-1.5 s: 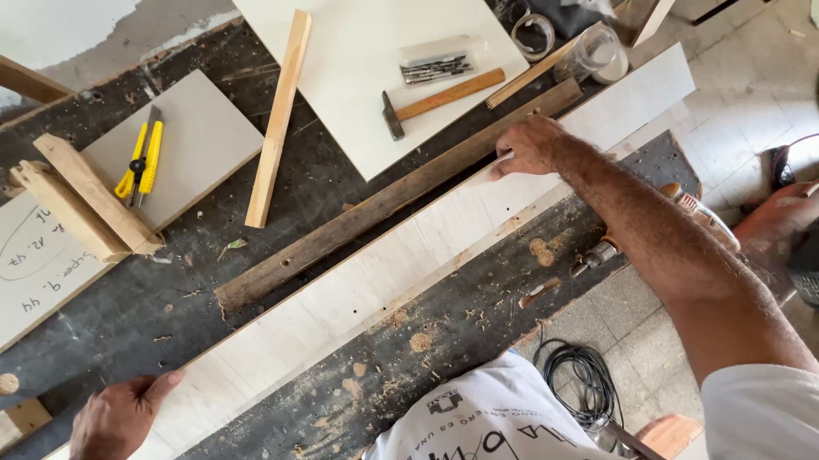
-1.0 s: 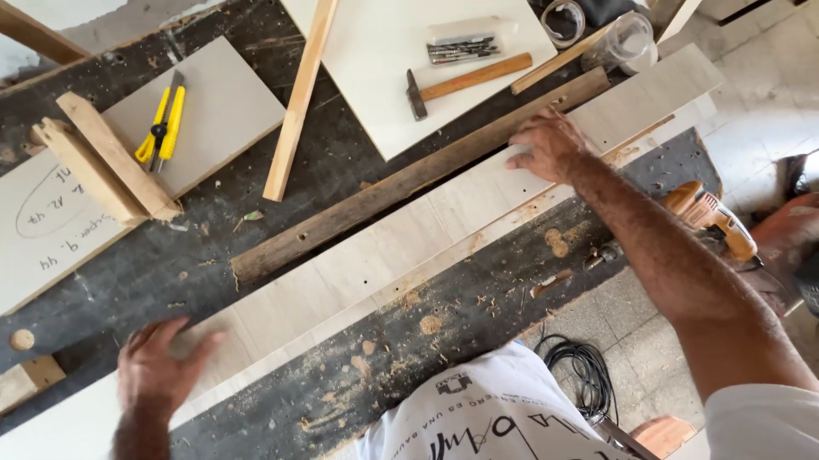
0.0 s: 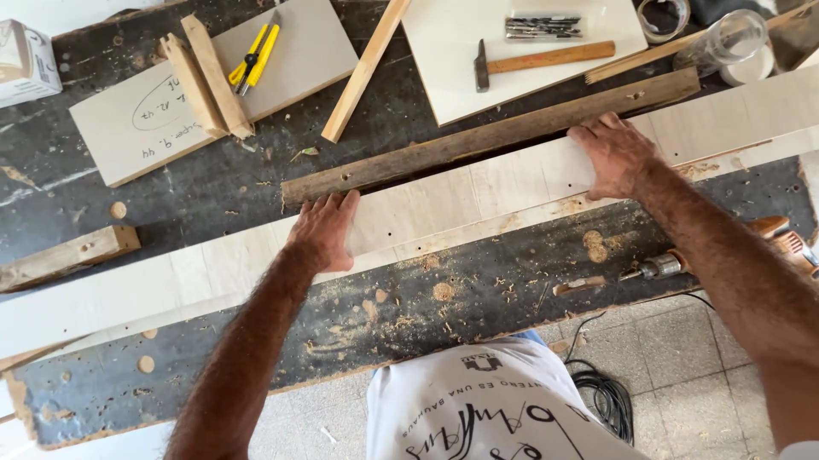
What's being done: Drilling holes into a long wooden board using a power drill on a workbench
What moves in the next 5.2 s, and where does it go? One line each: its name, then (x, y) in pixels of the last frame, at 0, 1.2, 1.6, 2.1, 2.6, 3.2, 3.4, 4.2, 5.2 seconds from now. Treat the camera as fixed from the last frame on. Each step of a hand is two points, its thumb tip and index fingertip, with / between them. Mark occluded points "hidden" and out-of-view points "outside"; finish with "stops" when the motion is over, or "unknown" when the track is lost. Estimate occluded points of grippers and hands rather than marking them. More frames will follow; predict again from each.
long pale wood-grain board: (397, 216) (428, 207) (447, 196) (425, 201) (414, 201) (470, 187) (468, 184) (423, 193) (464, 189)
left hand: (348, 260)/(356, 204) (323, 251)/(321, 293) (345, 235)/(347, 249) (318, 239)/(322, 251) (315, 237)/(313, 248) (332, 236)/(327, 247) (332, 234)/(330, 243) (338, 234)/(332, 256) (515, 218)/(497, 153)
right hand: (588, 199)/(571, 137) (576, 203)/(573, 132) (574, 202)/(570, 125) (776, 143)/(775, 149) (757, 129)/(757, 134) (774, 129)/(769, 132) (780, 125)/(770, 130) (771, 122)/(775, 132) (780, 133)/(783, 145)

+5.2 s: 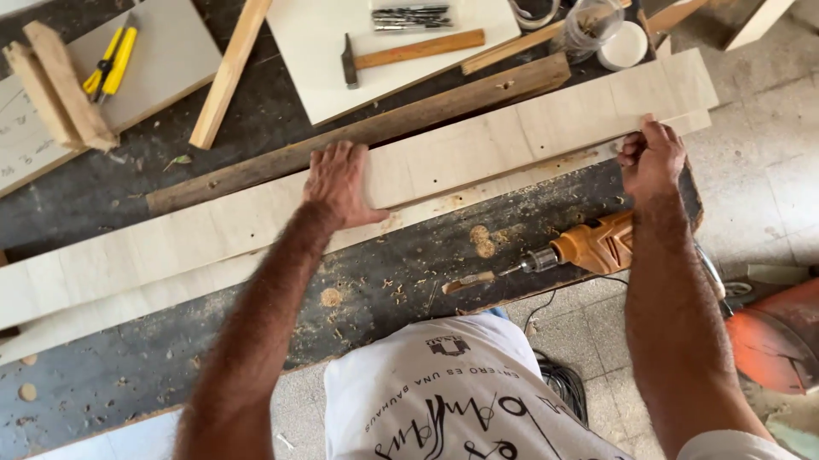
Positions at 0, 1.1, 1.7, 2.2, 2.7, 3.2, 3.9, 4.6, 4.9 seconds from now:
long pale wood-grain board: (333, 192) (374, 182) (342, 192) (273, 216) (300, 210) (300, 209) (292, 212) stops
small screw: hidden hidden hidden hidden hidden hidden (450, 184) (436, 187) (429, 188)
right hand: (643, 118)/(645, 130) (649, 122)/(640, 135) (615, 128)/(634, 121) (463, 197)/(485, 168) (467, 184)/(480, 167) (446, 255)/(427, 234) (464, 176)/(462, 179) (459, 181)/(474, 194) (452, 186)/(467, 197)

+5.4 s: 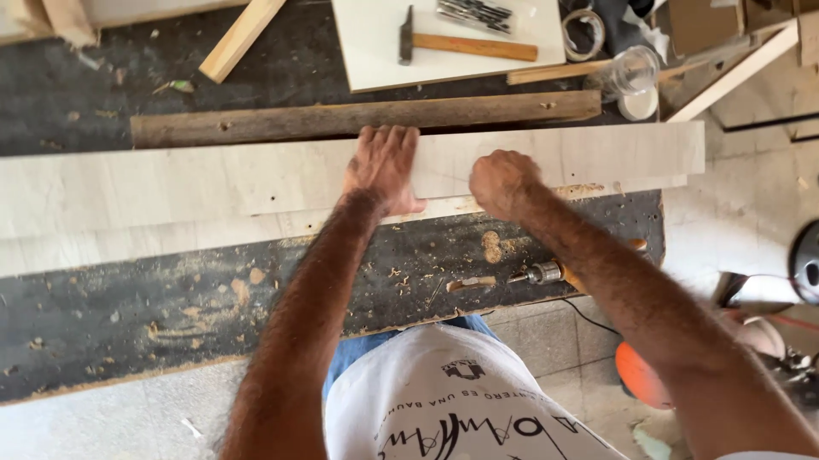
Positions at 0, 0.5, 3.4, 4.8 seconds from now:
long pale wood-grain board: (320, 176) (343, 177) (313, 174) (306, 179)
orange power drill: (578, 275) (578, 275) (705, 166) (709, 167)
right hand: (481, 189)/(489, 196) (662, 268)/(676, 269) outside outside

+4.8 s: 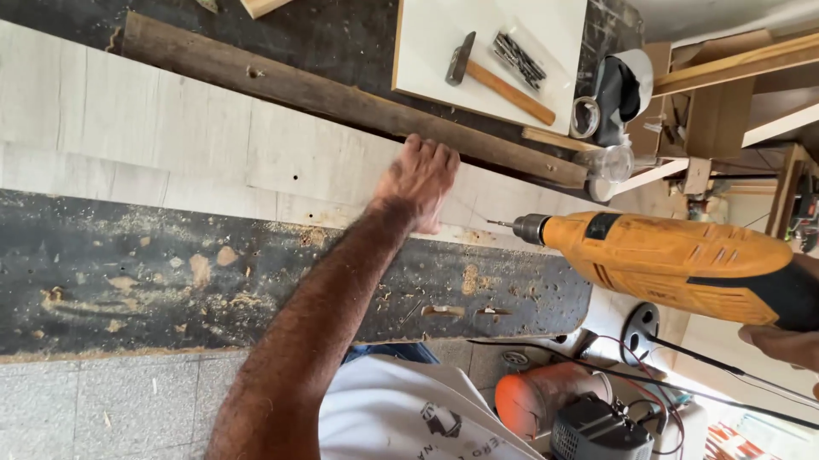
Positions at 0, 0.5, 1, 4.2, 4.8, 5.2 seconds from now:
long pale wood-grain board: (307, 158) (310, 165) (310, 168) (383, 172) stops
orange power drill: (678, 266) (669, 274) (665, 278) (596, 367) (606, 365) (634, 374)
left hand: (434, 234)/(447, 155) (425, 178)/(444, 161) (436, 179)/(444, 163) (570, 315)/(573, 319) (557, 274)/(547, 240) (557, 270)/(560, 270)
right hand: (743, 332)/(760, 264) (733, 336)/(743, 266) (733, 336)/(731, 267) (610, 413)/(600, 404) (629, 428)/(609, 420) (647, 441)/(641, 431)

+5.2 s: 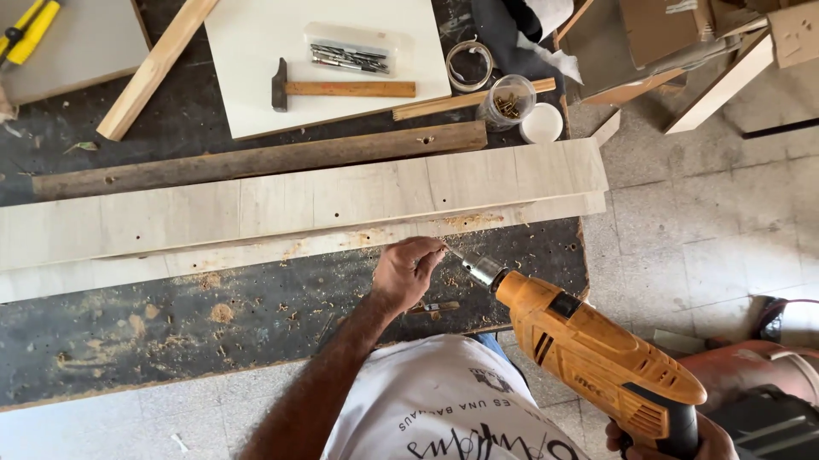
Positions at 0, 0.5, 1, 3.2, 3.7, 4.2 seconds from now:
long pale wood-grain board: (275, 206) (275, 206) (275, 206) (257, 211) (251, 211) (244, 210)
orange power drill: (601, 355) (603, 367) (626, 276) hidden hidden (569, 233)
left hand: (441, 249)/(446, 248) (437, 256)/(446, 257) (454, 219)/(458, 228) (428, 183)/(402, 162) (426, 183)/(399, 161) (419, 180)/(394, 159)
right hand: (619, 448)/(620, 434) (651, 442)/(639, 413) (711, 378)/(737, 273) unknown

